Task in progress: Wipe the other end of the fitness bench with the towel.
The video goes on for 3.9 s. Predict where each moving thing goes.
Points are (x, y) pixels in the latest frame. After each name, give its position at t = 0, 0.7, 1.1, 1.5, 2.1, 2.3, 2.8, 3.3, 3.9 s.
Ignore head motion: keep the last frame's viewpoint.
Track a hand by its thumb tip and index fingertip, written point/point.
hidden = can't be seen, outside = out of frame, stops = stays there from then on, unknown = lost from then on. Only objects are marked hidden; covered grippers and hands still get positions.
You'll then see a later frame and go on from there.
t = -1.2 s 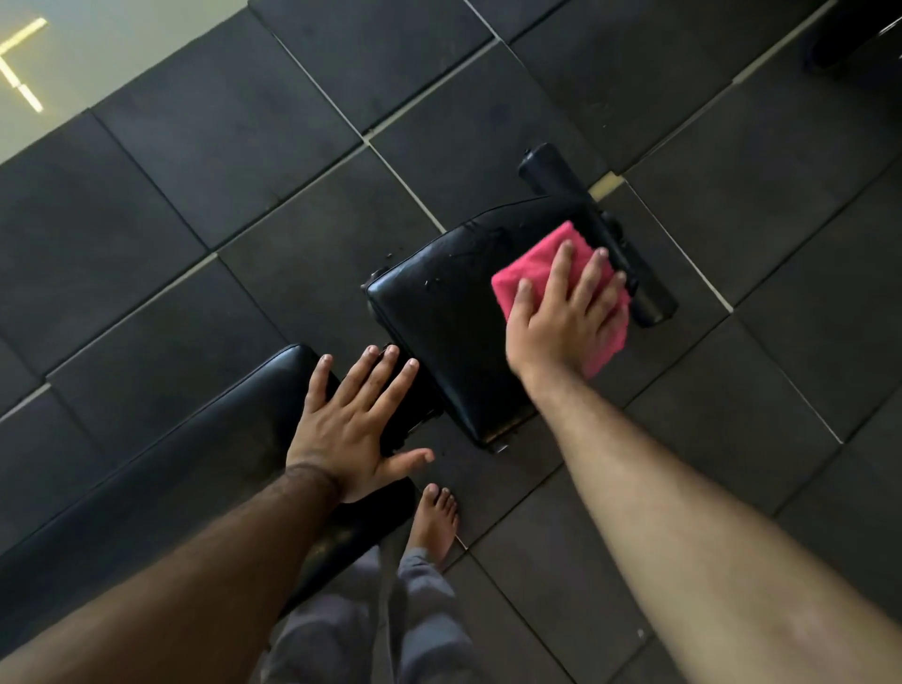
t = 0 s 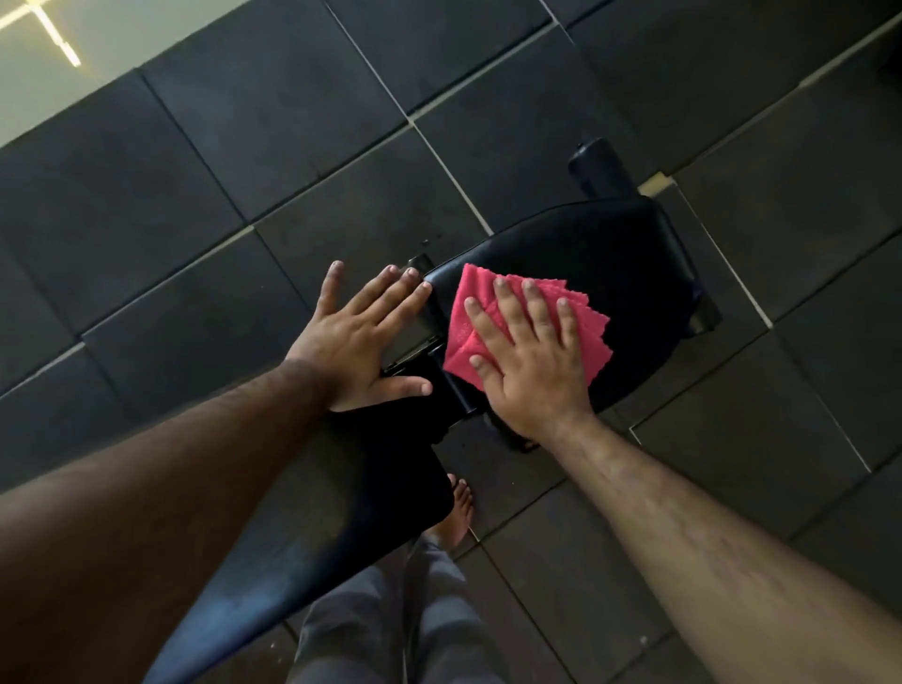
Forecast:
pink towel: (524, 327) (573, 347) (552, 269) (522, 327) (275, 438) (116, 547) outside outside outside
left hand: (430, 383)/(420, 281) (444, 374)/(430, 270) (449, 374)/(433, 270) (455, 366)/(435, 269) (178, 453)/(180, 411) outside/(17, 573) outside outside outside
right hand: (478, 355)/(479, 298) (538, 368)/(560, 323) (496, 269)/(517, 226) (478, 395)/(497, 329) (271, 463)/(268, 439) (135, 547)/(139, 544) outside outside outside

